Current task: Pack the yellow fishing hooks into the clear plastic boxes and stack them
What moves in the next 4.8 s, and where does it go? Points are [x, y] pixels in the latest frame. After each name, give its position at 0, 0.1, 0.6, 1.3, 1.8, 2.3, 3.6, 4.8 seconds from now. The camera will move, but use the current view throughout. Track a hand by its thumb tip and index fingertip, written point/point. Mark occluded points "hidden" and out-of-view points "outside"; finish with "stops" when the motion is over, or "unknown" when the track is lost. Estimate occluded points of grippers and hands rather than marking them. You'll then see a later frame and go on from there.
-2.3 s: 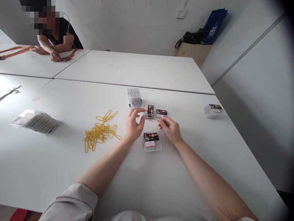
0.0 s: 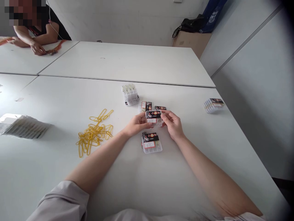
left hand: [153, 124]/[154, 116] [152, 120]/[153, 114] [146, 115]/[151, 115] [150, 120]/[151, 113] [149, 116]/[150, 116] [150, 121]/[151, 115] [151, 121]/[151, 114] [152, 122]/[149, 106]
right hand: [161, 115]/[159, 112] [160, 117]/[158, 110] [153, 126]/[156, 107] [152, 126]/[156, 106] [152, 127]/[155, 108] [152, 127]/[155, 108] [152, 126]/[155, 108] [153, 124]/[160, 107]

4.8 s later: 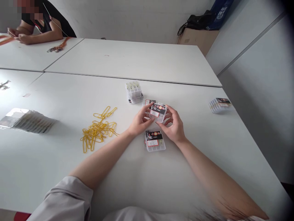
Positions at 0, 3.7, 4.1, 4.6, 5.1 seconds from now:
clear plastic hook box with black label: [158, 112] [146, 108] [150, 112] [155, 113] [149, 115]
left hand: [156, 120]/[153, 103] [139, 108]/[152, 107] [142, 110]/[154, 111] [148, 111]/[155, 111] [155, 115]/[149, 112]
right hand: [157, 122]/[165, 105] [178, 104]/[187, 86] [156, 115]/[153, 108] [156, 116]/[158, 104] [155, 120]/[151, 119]

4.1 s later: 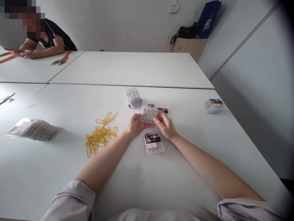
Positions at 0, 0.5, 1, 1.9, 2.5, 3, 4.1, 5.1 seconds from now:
left hand: [141, 114]/[152, 114] [147, 115]/[153, 114] [154, 118]/[148, 116] [150, 117]/[149, 108] [136, 106]/[141, 111] [135, 107]/[139, 110] [142, 108]/[149, 116] [151, 117]/[153, 114]
right hand: [154, 118]/[152, 111] [155, 118]/[156, 107] [154, 123]/[150, 122] [155, 117]/[156, 108] [154, 119]/[154, 119] [155, 118]/[154, 123] [155, 121]/[152, 116] [153, 120]/[157, 107]

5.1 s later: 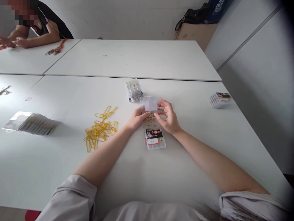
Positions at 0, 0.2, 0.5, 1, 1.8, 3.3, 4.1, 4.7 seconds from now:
right hand: [155, 115]/[159, 101] [153, 117]/[157, 102] [153, 116]/[157, 104] [154, 115]/[157, 104] [153, 114]/[154, 106] [152, 116]/[154, 107] [152, 116]/[154, 108] [152, 116]/[152, 108]

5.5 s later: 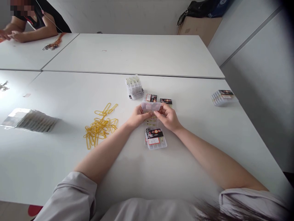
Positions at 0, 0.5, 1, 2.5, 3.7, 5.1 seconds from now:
left hand: [155, 113]/[154, 108] [155, 113]/[154, 108] [155, 114]/[153, 109] [151, 117]/[155, 105] [156, 115]/[153, 103] [155, 114]/[153, 106]

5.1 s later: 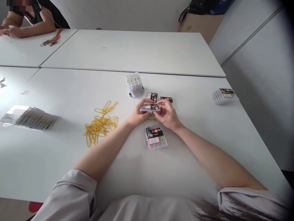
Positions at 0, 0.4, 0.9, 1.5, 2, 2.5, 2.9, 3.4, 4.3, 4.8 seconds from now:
left hand: [156, 113]/[153, 104] [156, 112]/[153, 103] [150, 106]/[155, 104] [152, 109]/[155, 106] [151, 107]/[155, 104] [152, 107]/[154, 104] [152, 108]/[152, 102] [155, 113]/[152, 104] [155, 115]/[153, 99] [155, 116]/[154, 102]
right hand: [152, 113]/[157, 105] [153, 112]/[157, 104] [157, 108]/[160, 101] [157, 108]/[160, 101] [164, 104]/[162, 100] [163, 104]/[162, 101] [154, 112]/[157, 100] [153, 113]/[156, 100] [153, 115]/[155, 101] [154, 113]/[154, 102]

